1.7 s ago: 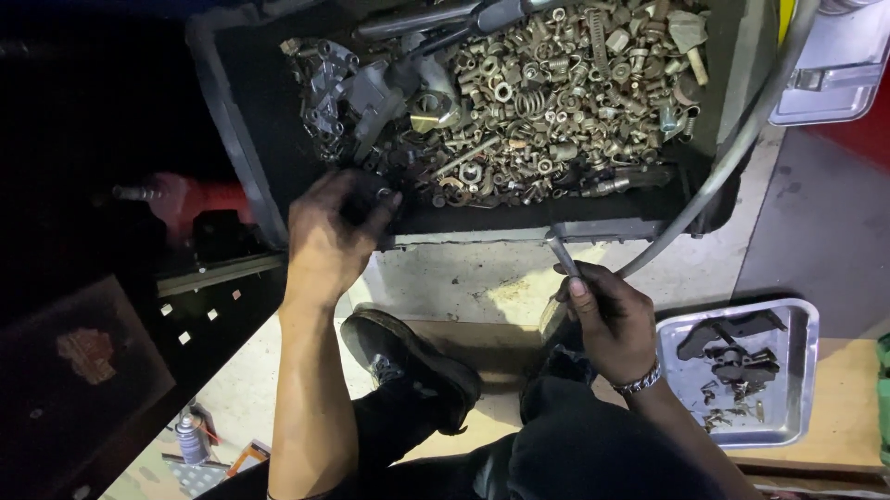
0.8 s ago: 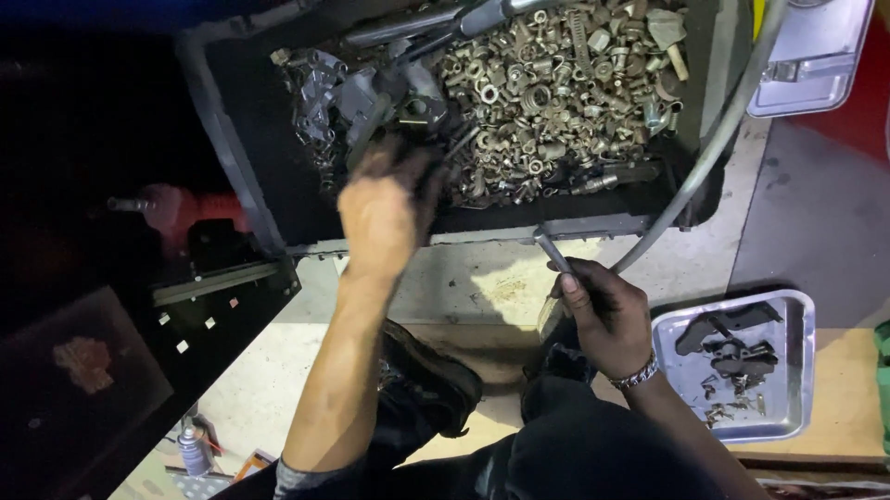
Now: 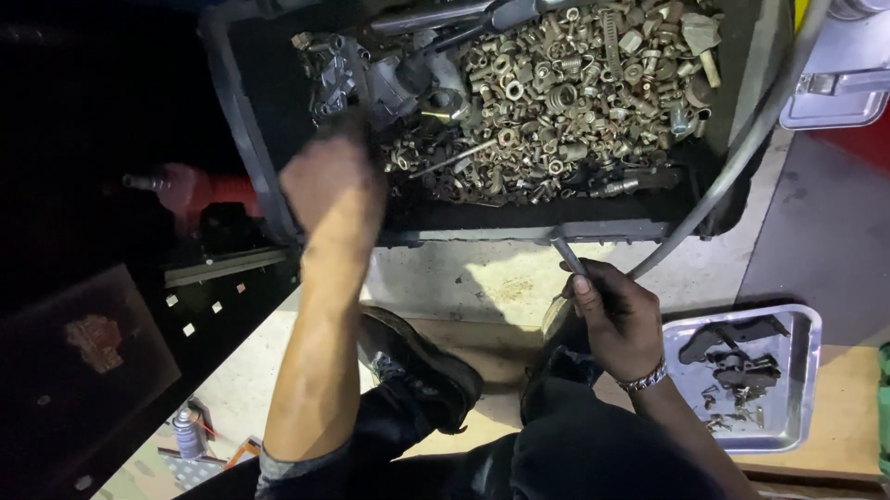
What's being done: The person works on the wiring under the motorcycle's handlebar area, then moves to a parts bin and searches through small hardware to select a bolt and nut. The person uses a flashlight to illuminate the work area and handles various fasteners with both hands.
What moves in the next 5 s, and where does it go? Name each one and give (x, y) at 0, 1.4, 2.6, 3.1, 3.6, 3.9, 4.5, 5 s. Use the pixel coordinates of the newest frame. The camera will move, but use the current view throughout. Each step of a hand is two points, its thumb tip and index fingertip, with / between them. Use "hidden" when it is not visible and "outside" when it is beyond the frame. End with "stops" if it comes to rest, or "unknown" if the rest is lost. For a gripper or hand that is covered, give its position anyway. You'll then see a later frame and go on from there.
long steel bolt: (578, 272) (570, 273) hidden (563, 298) (569, 296) (561, 304) (544, 280) (514, 265)
silver handlebar clamp bracket: hidden hidden (316, 91) (355, 87) (364, 87) (557, 66) (551, 70) (551, 70)
silver brake master cylinder: hidden hidden (544, 148) (544, 148) (544, 148) (588, 158) (579, 148) (579, 148)
left hand: (380, 173)/(370, 167) (543, 222)/(557, 190) (563, 218)/(611, 106) (403, 137)/(338, 69) (448, 137)/(408, 102) (574, 210)/(569, 111) (383, 116)/(373, 92) (431, 203)/(450, 186)
right hand: (584, 278)/(574, 275) (573, 278)/(562, 275) (566, 325)/(565, 309) (567, 319)/(568, 294) (571, 317)/(576, 314) (561, 315)/(560, 304) (544, 303)/(545, 309) (520, 287)/(524, 277)

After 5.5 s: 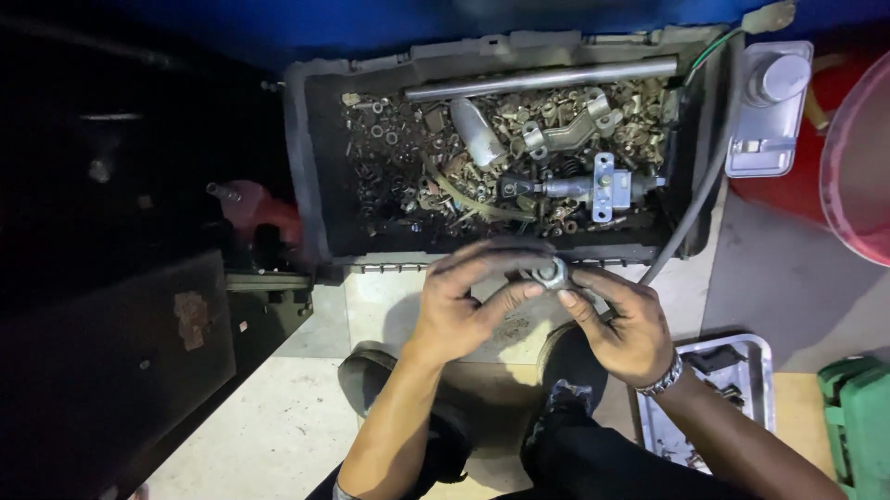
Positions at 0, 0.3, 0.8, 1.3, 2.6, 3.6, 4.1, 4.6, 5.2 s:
long steel bolt: (576, 289) (586, 298) (592, 304) (592, 304) (606, 310) (596, 307) (590, 298) (583, 296) (583, 293)
large silver hex nut: (551, 272) (568, 291) (575, 295) (573, 295) (567, 286) (554, 277) (550, 269) (547, 267) (497, 232)
left hand: (550, 288)/(548, 260) (569, 305)/(566, 276) (571, 312)/(563, 266) (566, 311)/(558, 266) (561, 315)/(557, 263) (564, 301)/(560, 266) (561, 299)/(555, 260) (555, 296)/(557, 257) (512, 245)/(500, 222)
right hand: (567, 298)/(569, 282) (575, 293)/(575, 274) (579, 290)/(571, 277) (578, 290)/(568, 278) (580, 314)/(578, 300) (584, 312)/(579, 304) (589, 303)/(580, 299) (586, 304)/(576, 295) (586, 305)/(575, 291)

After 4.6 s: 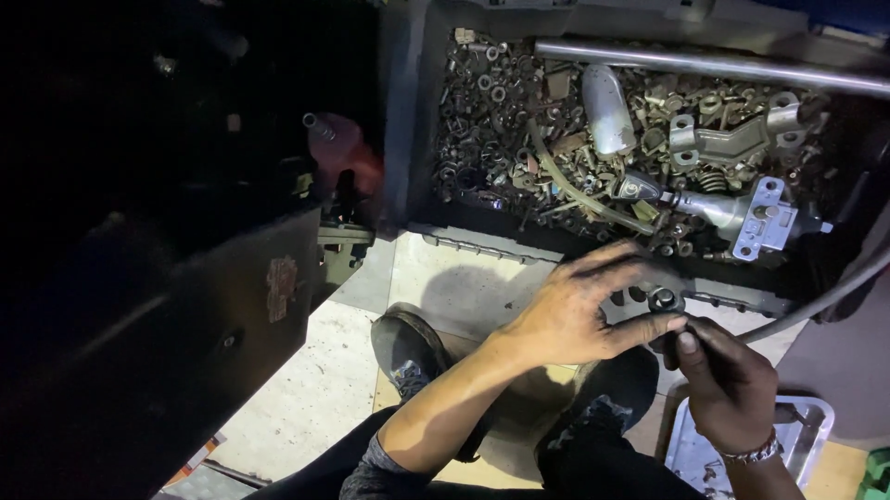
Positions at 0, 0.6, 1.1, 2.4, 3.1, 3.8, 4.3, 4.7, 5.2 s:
long steel bolt: (679, 331) (677, 326) (671, 323) (660, 327) (652, 329) (646, 333) (645, 332) (641, 333) (649, 326)
large silver hex nut: (665, 299) (627, 249) (629, 238) hidden hidden hidden hidden hidden hidden
left hand: (667, 335)/(679, 290) (643, 269)/(633, 238) (640, 259)/(634, 221) (487, 173)/(503, 91) (435, 175)/(425, 159) (481, 157)/(489, 137) (484, 111)/(493, 97) (480, 110)/(491, 116) (528, 133)/(514, 110)
right hand: (679, 340)/(670, 328) (677, 340)/(666, 320) (674, 340)/(664, 318) (663, 343)/(651, 339) (657, 344)/(643, 355) (649, 349)/(637, 358) (647, 349)/(638, 358) (643, 350)/(634, 355) (652, 345)/(638, 326)

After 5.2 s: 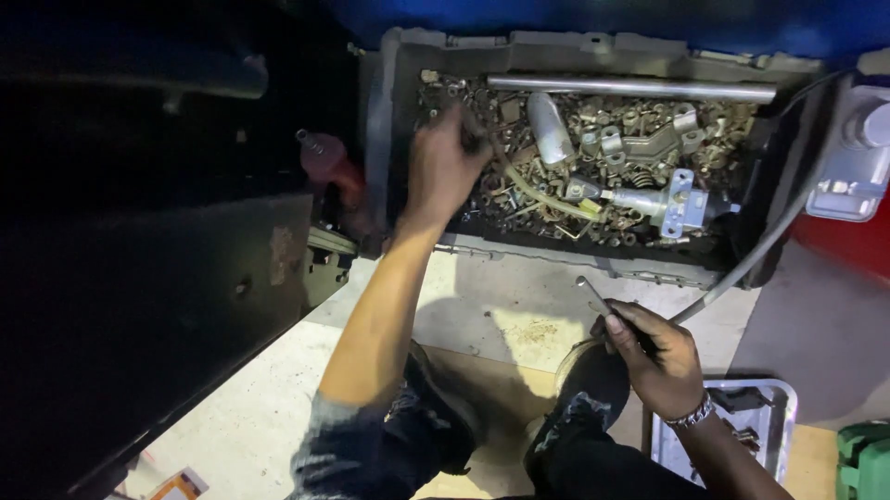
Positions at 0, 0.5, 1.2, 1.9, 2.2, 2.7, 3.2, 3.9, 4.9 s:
long steel bolt: (606, 310) (620, 301) (644, 334) (643, 340) (631, 330) (624, 320) (626, 314) (626, 322) (607, 314)
small flange nut: hidden (572, 270) (628, 329) (627, 322) (617, 299) (612, 288) (608, 281) hidden hidden
long chrome tube: (631, 87) (631, 87) (631, 87) (631, 87) (631, 87) (631, 87) (631, 87) (631, 87) (618, 173)
short silver elbow pipe: (549, 129) (549, 129) (549, 129) (549, 129) (549, 129) (549, 129) (549, 129) (543, 120) (537, 144)
left hand: (488, 154)/(474, 135) (569, 291)/(576, 256) (627, 337)/(634, 318) (623, 338)/(627, 313) (619, 317)/(616, 296) (616, 299)/(609, 287) (606, 294)/(604, 275) (576, 178)/(582, 152) (537, 234)/(520, 222)
right hand: (610, 325)/(598, 312) (624, 323)/(633, 296) (626, 330)/(631, 314) (622, 335)/(624, 322) (614, 336)/(615, 325) (614, 331)/(619, 320) (616, 325)/(624, 312) (625, 328)/(616, 315) (613, 328)/(605, 315)

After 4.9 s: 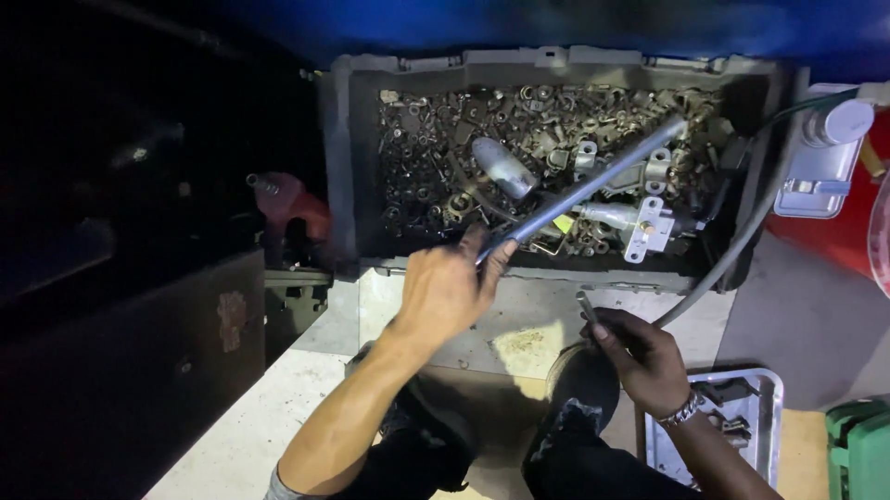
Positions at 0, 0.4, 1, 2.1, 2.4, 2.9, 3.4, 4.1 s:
long steel bolt: (591, 319) (582, 329) (549, 285) (569, 339) (569, 339) (569, 339) (569, 339) hidden
long chrome tube: (584, 190) (560, 212) (567, 305) (499, 194) (514, 234) (578, 300) (523, 208) (520, 256)
left hand: (510, 253)/(493, 238) (488, 259)/(479, 231) (585, 415)/(592, 400) (524, 179)/(517, 159) (563, 181)/(551, 192) (624, 269)/(619, 249) (633, 242)/(629, 222) (561, 251)/(556, 235)
right hand: (597, 335)/(588, 321) (587, 338)/(582, 324) (563, 315)/(562, 288) (485, 216)/(506, 256) (495, 270)/(528, 305) (527, 401)/(548, 405) (487, 252)/(521, 279) (494, 380)/(507, 354)

